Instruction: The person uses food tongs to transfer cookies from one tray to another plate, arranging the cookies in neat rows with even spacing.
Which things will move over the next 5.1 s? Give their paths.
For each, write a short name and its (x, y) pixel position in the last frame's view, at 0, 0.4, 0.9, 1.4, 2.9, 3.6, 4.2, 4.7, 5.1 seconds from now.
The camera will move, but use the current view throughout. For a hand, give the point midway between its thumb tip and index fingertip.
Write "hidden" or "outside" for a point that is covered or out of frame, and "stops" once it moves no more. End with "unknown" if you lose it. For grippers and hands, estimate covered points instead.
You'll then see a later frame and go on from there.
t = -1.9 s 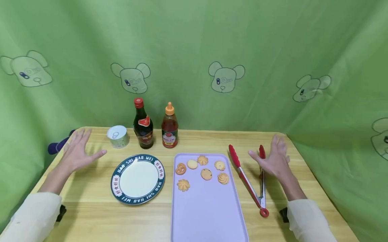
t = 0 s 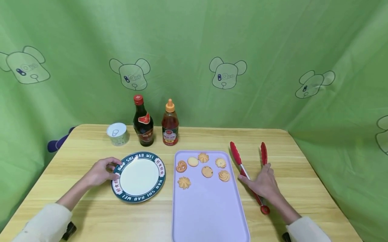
red and steel food tongs: (256, 177) (255, 177) (257, 172) (258, 166) (236, 178) (236, 178) (220, 167) (197, 160) (179, 159)
round cookie with dark chips: (207, 172) (207, 172) (207, 172) (207, 172) (207, 172) (206, 170) (192, 162) (170, 156) (153, 156)
right hand: (263, 169) (263, 170) (264, 165) (263, 163) (243, 177) (241, 177) (226, 169) (203, 161) (186, 160)

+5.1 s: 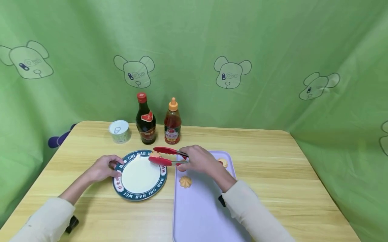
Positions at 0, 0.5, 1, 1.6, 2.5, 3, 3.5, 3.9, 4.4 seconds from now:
red and steel food tongs: (181, 158) (167, 161) (162, 163) (170, 162) (207, 175) (217, 184) stops
round cookie with dark chips: (155, 155) (140, 159) (136, 161) stops
right hand: (188, 160) (172, 161) (168, 163) (177, 162) (211, 174) (221, 183) stops

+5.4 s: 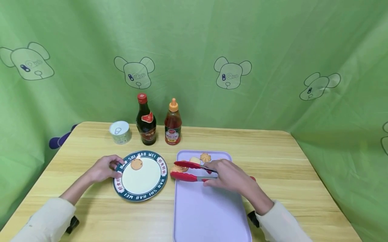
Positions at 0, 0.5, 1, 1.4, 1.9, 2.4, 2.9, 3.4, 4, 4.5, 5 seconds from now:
red and steel food tongs: (209, 174) (190, 164) (180, 163) (177, 164) (183, 163) (199, 166) (212, 168) (214, 168) (214, 168) (206, 165) (189, 163)
flower-shaped cookie: (176, 170) (160, 161) (152, 161) (150, 162) stops
pretzel-shaped cookie: (184, 167) (184, 167) (184, 167) (184, 167) (184, 167) (184, 167) (184, 167) (184, 167) (184, 164) (177, 161) (160, 161)
right hand: (213, 174) (195, 165) (186, 167) (183, 166) (188, 163) (203, 165) (216, 167) (217, 166) (217, 167) (211, 165) (194, 164)

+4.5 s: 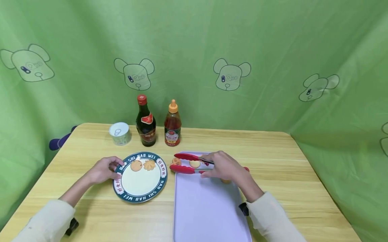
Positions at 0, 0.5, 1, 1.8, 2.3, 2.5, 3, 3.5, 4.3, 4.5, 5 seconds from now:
red and steel food tongs: (206, 166) (188, 165) (167, 169) (155, 173) (157, 170) (163, 169) (190, 165) (212, 166) (233, 167) stops
pretzel-shaped cookie: (176, 162) (160, 163) (141, 169) (128, 174) stops
right hand: (210, 166) (194, 165) (175, 169) (161, 173) (163, 171) (171, 169) (195, 166) (217, 164) (238, 166) stops

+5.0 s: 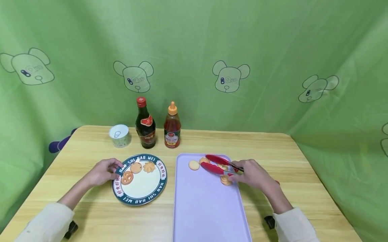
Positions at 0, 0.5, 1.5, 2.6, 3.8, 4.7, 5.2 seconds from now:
red and steel food tongs: (234, 170) (234, 170) (229, 165) (177, 171) (171, 177) (208, 172) (220, 173)
flower-shaped cookie: (204, 161) (205, 162) (198, 156) (146, 168) (141, 178) stops
right hand: (239, 169) (240, 169) (234, 165) (184, 171) (177, 177) (212, 171) (224, 174)

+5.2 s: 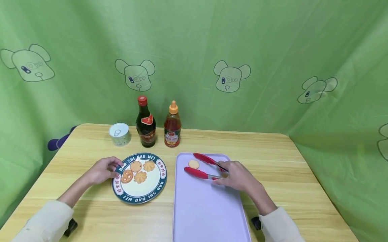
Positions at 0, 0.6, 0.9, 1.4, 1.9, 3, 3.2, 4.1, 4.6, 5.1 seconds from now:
red and steel food tongs: (220, 172) (221, 172) (222, 172) (211, 171) (192, 172) (183, 177) (183, 178) (202, 177) (220, 179) (240, 183)
pale oval cookie: (193, 164) (193, 164) (193, 163) (183, 163) (163, 166) (154, 175) stops
right hand: (224, 174) (226, 172) (226, 171) (216, 171) (198, 172) (188, 178) (188, 179) (206, 177) (225, 179) (245, 182)

